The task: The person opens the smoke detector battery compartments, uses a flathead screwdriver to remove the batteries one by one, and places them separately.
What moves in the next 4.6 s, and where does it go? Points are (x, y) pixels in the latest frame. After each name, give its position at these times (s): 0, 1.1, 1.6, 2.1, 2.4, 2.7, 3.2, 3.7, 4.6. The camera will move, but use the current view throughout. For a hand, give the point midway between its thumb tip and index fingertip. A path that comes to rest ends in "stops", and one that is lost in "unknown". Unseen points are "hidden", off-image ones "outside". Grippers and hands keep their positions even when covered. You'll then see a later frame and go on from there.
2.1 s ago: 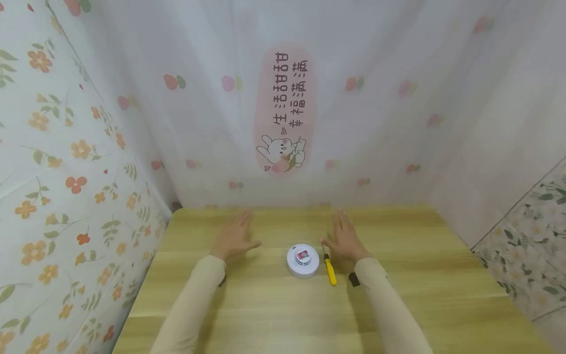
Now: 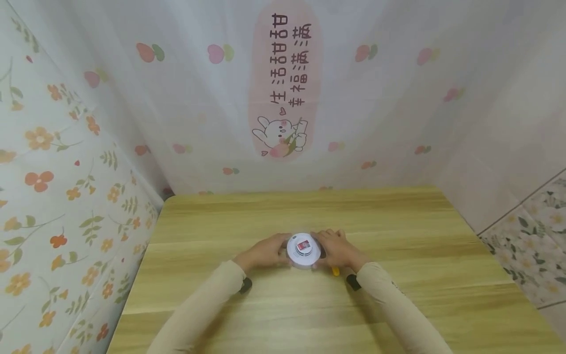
round white smoke detector: (303, 251) (302, 250) (302, 248) (301, 246) (302, 250) (302, 259) (300, 265) stops
white cover plate with round hole: hidden hidden hidden (301, 251) (302, 253) (302, 259) (300, 263) stops
left hand: (298, 251) (296, 253) (297, 249) (294, 243) (294, 243) (297, 242) (297, 254) (297, 263) (296, 265)
right hand: (314, 251) (315, 250) (317, 248) (317, 243) (316, 246) (315, 245) (314, 251) (309, 263) (306, 263)

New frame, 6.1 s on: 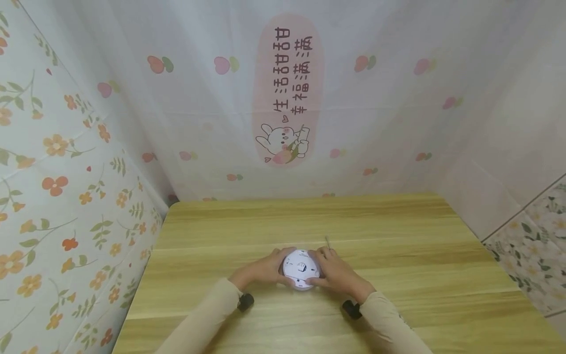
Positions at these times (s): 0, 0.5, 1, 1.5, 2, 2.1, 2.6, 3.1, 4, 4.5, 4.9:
white cover plate with round hole: (302, 267) (301, 268) (302, 267) (313, 260) (333, 250) (336, 248) (349, 244) (358, 246) (360, 250) stops
right hand: (310, 268) (307, 269) (307, 268) (319, 261) (339, 253) (342, 252) (356, 248) (364, 252) (369, 259) (370, 253) (364, 245)

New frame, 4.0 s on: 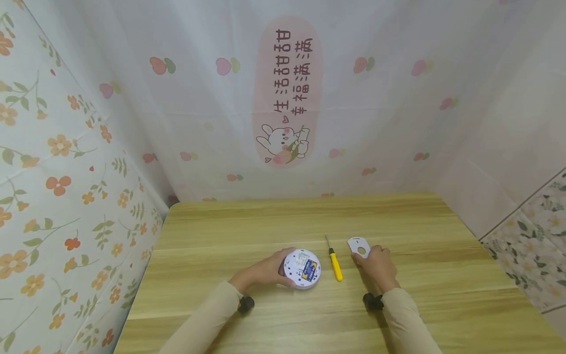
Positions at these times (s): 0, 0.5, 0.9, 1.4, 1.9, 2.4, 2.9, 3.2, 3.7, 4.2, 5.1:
right hand: (369, 257) (370, 252) (364, 244) (353, 244) (341, 251) (337, 257) (337, 260) (339, 259) (339, 262) (339, 264) (344, 272)

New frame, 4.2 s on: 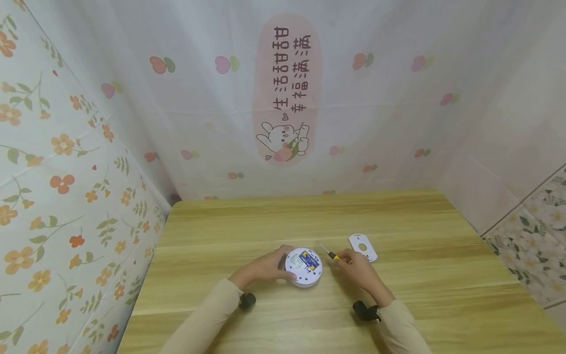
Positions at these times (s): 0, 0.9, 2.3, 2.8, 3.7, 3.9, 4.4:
yellow-handled flathead screwdriver: (336, 259) (343, 266) (339, 265) (342, 269) (343, 274) stops
right hand: (340, 261) (345, 268) (340, 268) (344, 272) (345, 276) stops

